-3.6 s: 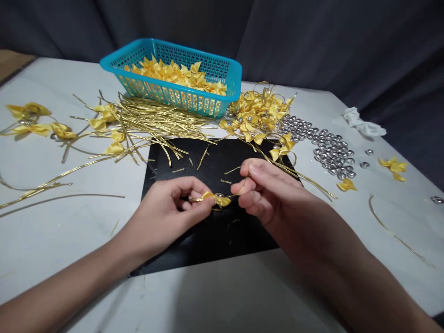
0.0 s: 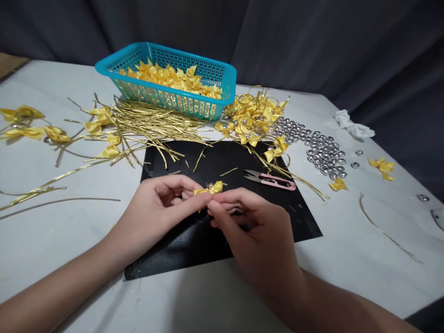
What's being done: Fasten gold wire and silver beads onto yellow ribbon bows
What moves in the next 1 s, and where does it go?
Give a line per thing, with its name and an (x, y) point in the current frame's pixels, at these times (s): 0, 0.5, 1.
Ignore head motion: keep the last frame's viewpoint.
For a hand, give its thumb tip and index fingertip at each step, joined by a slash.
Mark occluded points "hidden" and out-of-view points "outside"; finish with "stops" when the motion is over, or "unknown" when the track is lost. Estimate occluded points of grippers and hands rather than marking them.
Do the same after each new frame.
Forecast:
left hand: (212, 197)/(206, 203) (212, 193)/(208, 199) (208, 188)/(205, 193)
right hand: (212, 201)/(206, 205) (211, 203)/(206, 204) (210, 192)/(214, 201)

